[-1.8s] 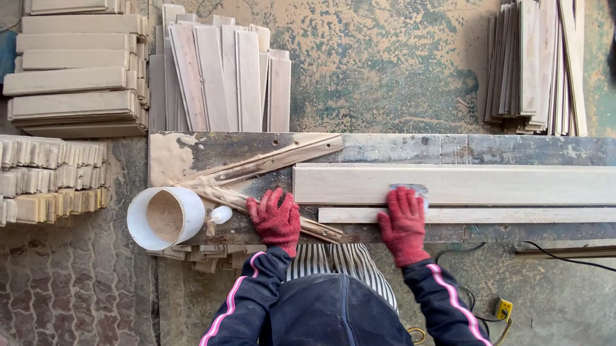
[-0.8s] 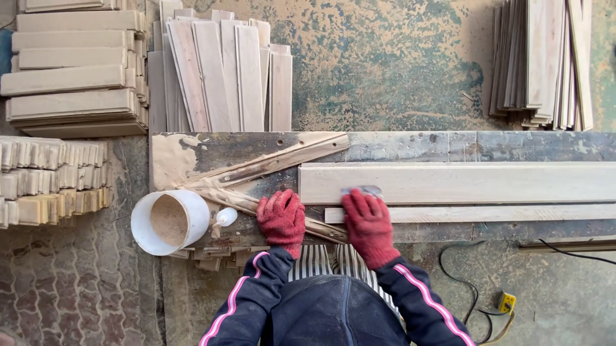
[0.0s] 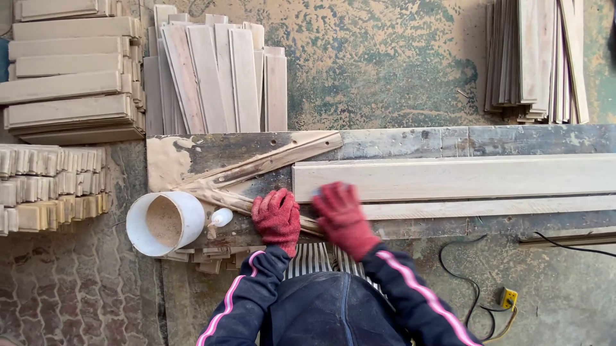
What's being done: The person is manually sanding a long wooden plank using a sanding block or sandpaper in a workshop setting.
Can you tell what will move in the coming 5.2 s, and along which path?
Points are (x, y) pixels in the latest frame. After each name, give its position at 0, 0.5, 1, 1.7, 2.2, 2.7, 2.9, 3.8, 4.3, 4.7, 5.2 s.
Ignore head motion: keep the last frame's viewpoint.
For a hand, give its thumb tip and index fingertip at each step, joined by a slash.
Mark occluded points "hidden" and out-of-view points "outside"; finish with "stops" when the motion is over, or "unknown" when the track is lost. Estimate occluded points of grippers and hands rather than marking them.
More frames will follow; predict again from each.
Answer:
small gray sandpaper piece: (333, 190) (382, 183) (467, 173) (456, 169) (369, 178) (386, 179) (347, 177) (477, 152) (446, 165) (389, 178) (371, 175)
left hand: (293, 202)/(294, 191) (294, 202)/(295, 191) (301, 201)/(299, 191) (316, 206)/(289, 195) (303, 211)/(291, 192) (321, 229)/(284, 193) (318, 233)/(284, 193) (317, 227)/(283, 189) (322, 227)/(285, 186) (316, 227)/(282, 189) (317, 227)/(280, 190)
right hand: (316, 221)/(313, 199) (348, 209)/(360, 179) (435, 192)/(450, 168) (435, 212)/(434, 177) (367, 228)/(355, 192) (370, 224)/(365, 191) (341, 226)/(331, 192) (450, 166)/(467, 147) (421, 185)/(437, 159) (368, 208)/(376, 175) (349, 220)/(349, 185)

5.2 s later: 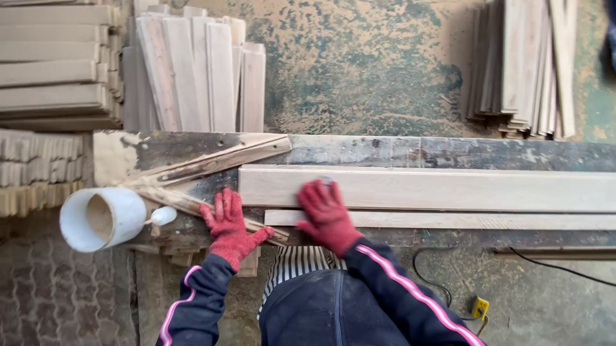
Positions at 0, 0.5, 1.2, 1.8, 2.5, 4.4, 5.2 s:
long pale wooden plank: (427, 189) (427, 189) (427, 189) (427, 189) (427, 189) (374, 182) (493, 216)
small gray sandpaper piece: (321, 185) (403, 191) (448, 194) (360, 196) (305, 183) hidden hidden
left hand: (271, 233)/(236, 195) (271, 234)/(237, 195) (274, 232)/(235, 193) (274, 232)/(235, 192) (268, 232)/(241, 194) (135, 176)/(144, 182) (218, 260)/(267, 212)
right hand: (295, 230)/(299, 194) (367, 218)/(380, 189) (410, 198)/(436, 181) (319, 218)/(341, 188) (283, 223)/(285, 191) (559, 181)/(576, 173) (276, 279)/(276, 226)

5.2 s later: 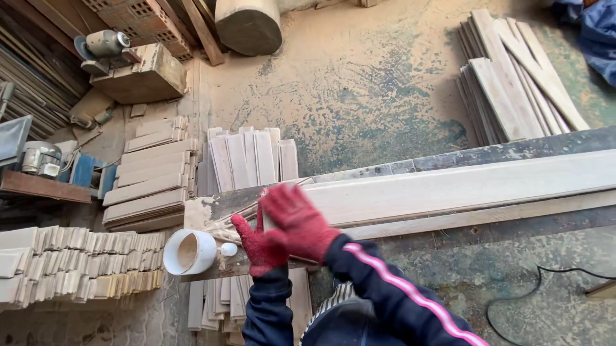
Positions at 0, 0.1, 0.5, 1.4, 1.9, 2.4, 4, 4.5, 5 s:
long pale wooden plank: (448, 190) (441, 195) (439, 195) (416, 191) (412, 189) (428, 192) (384, 192) (388, 189) (393, 186)
small gray sandpaper piece: hidden hidden (286, 201) (336, 198) (399, 190) (456, 183) (491, 163) (532, 170) (560, 160)
left hand: (231, 215)/(264, 193) (225, 220)/(260, 197) (223, 217)/(255, 192) (212, 214)/(249, 188) (206, 219)/(246, 188) (213, 216)/(265, 181) (318, 204)/(304, 200) unknown
right hand: (270, 234)/(268, 197) (324, 212)/(324, 181) (261, 264)/(267, 210) (300, 255)/(310, 203) (343, 209)/(358, 175) (432, 203)/(434, 174) (476, 205)/(476, 165) (502, 203)/(512, 165) (522, 187)/(539, 155)

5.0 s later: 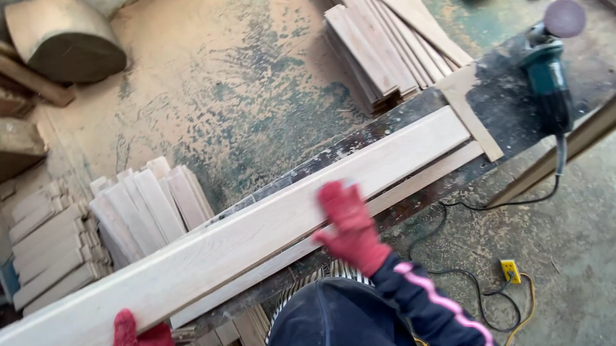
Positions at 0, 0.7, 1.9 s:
long pale wooden plank: (236, 244) (229, 243) (248, 238)
small gray sandpaper piece: (340, 188) (246, 237) (238, 240)
left hand: (127, 316)/(133, 293) (165, 315)/(144, 304) (180, 318)/(159, 296)
right hand: (311, 237)/(319, 190) (240, 302)/(228, 250) (226, 309)/(211, 258)

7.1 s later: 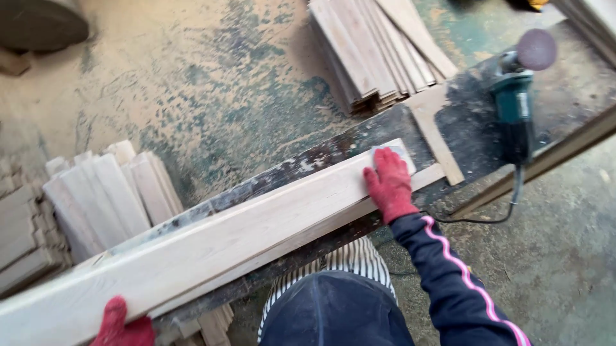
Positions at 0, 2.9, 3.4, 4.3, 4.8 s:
long pale wooden plank: hidden hidden hidden (165, 273) (178, 263)
small gray sandpaper piece: (388, 157) (374, 166) (353, 163) (355, 199) (265, 256)
right hand: (364, 169)/(375, 150) (347, 205)/(348, 177) (337, 201)/(332, 171) (351, 211)/(364, 181) (287, 260)/(289, 225)

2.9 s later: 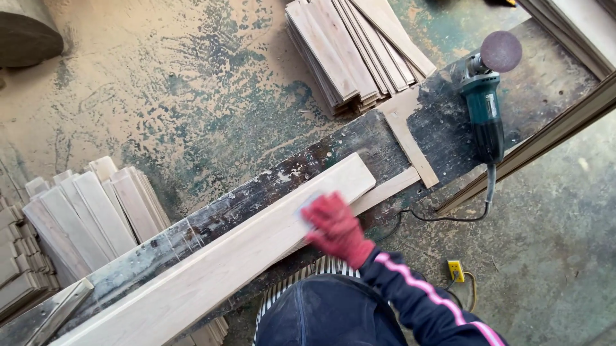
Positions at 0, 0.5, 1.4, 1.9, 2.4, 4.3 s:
long pale wooden plank: hidden hidden (126, 325) (140, 311) (151, 297) outside
small gray sandpaper piece: (317, 206) (295, 205) (306, 237) (205, 317) outside (384, 199)
right hand: (307, 235)/(307, 206) (298, 231)/(290, 202) (312, 240)/(324, 209) (249, 300)/(245, 267) (201, 328)/(181, 307) (266, 311)/(256, 298)

